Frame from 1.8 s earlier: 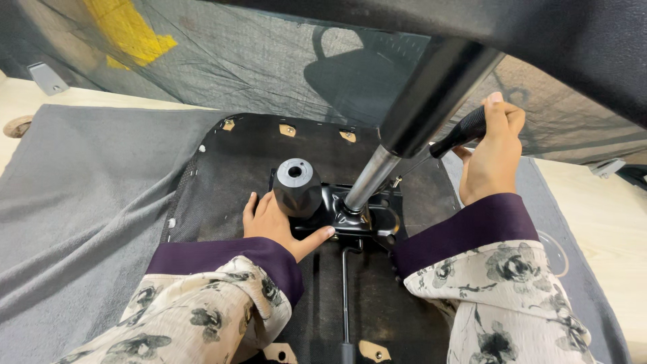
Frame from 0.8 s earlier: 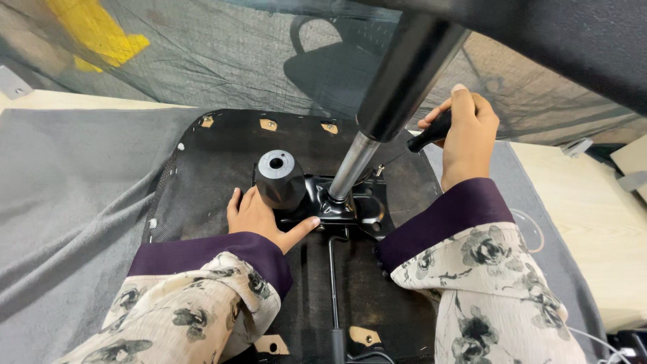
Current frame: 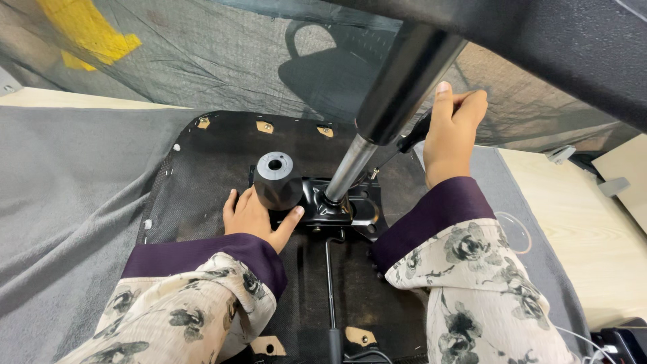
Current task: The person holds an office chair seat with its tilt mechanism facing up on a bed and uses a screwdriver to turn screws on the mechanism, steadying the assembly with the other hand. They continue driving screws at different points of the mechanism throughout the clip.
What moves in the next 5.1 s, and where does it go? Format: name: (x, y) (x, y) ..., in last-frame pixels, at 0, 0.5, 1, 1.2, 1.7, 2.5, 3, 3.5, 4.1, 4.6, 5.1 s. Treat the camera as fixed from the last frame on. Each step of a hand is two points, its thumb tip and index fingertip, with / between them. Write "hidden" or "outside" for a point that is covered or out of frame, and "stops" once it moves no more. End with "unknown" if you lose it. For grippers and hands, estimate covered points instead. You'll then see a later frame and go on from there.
black-handled screwdriver: (412, 139) (411, 140) (418, 124) (415, 135) stops
right hand: (445, 87)/(448, 106) (439, 92)/(441, 104) (434, 81)/(433, 85) (452, 89)/(442, 89) (440, 87)/(437, 99) (455, 100)/(447, 103) (450, 92)/(449, 105) (439, 97)/(441, 99) (458, 86)/(444, 113) (444, 92)/(446, 110) (445, 91)/(450, 97)

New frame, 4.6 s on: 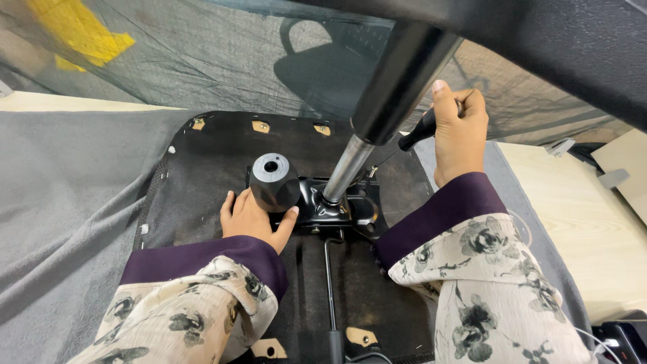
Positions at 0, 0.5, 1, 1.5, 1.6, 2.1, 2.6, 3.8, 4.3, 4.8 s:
right hand: (441, 87)/(444, 105) (443, 87)/(448, 92) (451, 84)/(443, 84) (445, 87)/(441, 84) (456, 93)/(445, 90) (459, 84)/(439, 101) (448, 70)/(446, 89) (450, 80)/(439, 96) (440, 81)/(435, 87) (454, 81)/(439, 93)

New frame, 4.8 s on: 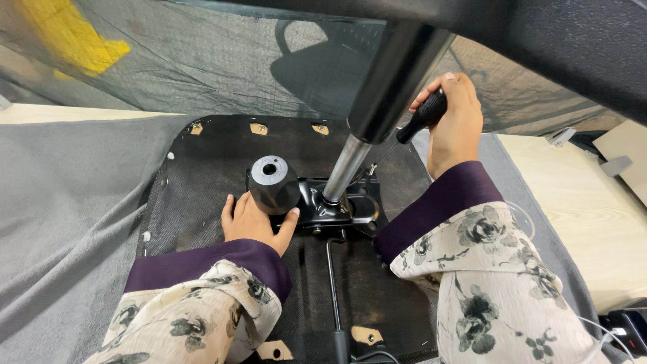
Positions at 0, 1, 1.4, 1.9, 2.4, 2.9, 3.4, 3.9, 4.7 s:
black-handled screwdriver: (410, 129) (406, 129) (407, 130) (397, 127) (400, 123) (408, 118) (406, 115) (411, 120) (410, 122)
left hand: (294, 212)/(279, 199) (291, 208)/(265, 186) (287, 207)/(257, 182) (280, 224)/(260, 182) (261, 219)/(256, 189) (261, 226)/(255, 195) (273, 224)/(256, 188) (277, 230)/(257, 187) (275, 230)/(255, 188)
right hand: (451, 75)/(436, 87) (436, 74)/(428, 87) (428, 87)/(430, 96) (405, 90)/(414, 84) (424, 86)/(429, 70) (446, 75)/(432, 61) (426, 67)/(429, 58) (430, 82)/(436, 70) (429, 90)/(448, 72)

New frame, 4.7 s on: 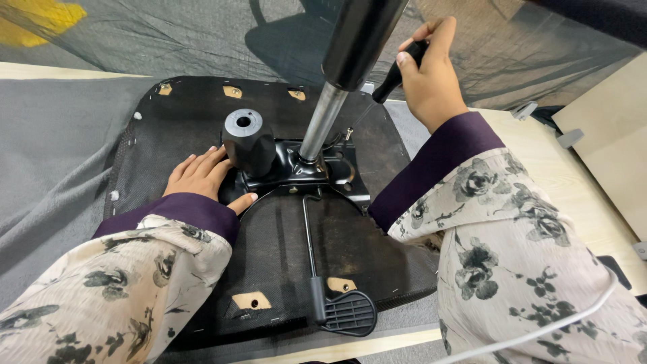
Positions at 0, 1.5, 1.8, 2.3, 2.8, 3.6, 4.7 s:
right hand: (404, 56)/(422, 38) outside/(377, 12) (407, 28)/(411, 29) (409, 33)/(419, 36) (420, 35)/(414, 36) (434, 28)/(442, 35) (435, 14)/(417, 35)

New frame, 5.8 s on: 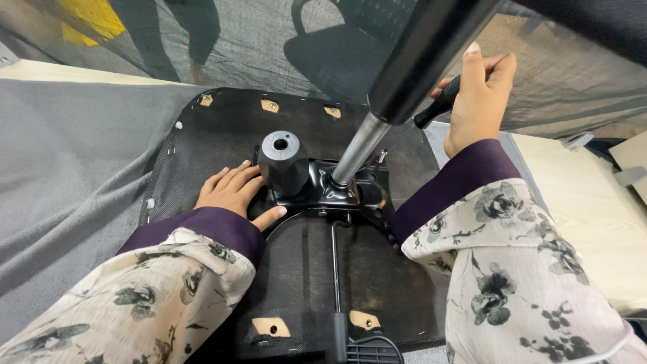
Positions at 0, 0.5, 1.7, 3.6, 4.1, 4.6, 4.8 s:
black-handled screwdriver: (429, 114) (423, 114) (434, 114) hidden hidden (421, 102) (422, 105)
right hand: (476, 51)/(479, 69) (461, 50)/(459, 65) (475, 62)/(476, 72) unknown

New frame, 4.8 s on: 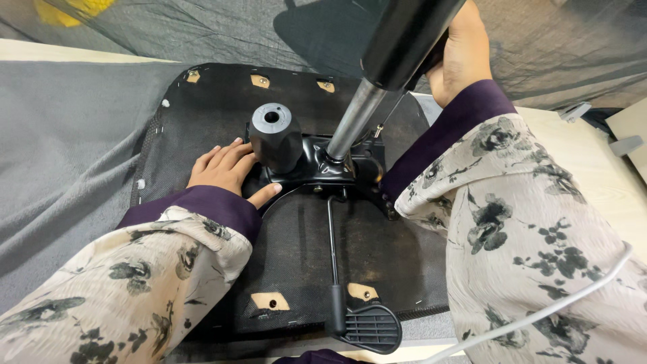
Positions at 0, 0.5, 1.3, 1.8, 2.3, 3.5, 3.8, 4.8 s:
right hand: outside outside (444, 1)/(451, 10) outside/(466, 21) outside/(452, 6) (460, 5)/(456, 9) (442, 15)/(461, 9) outside

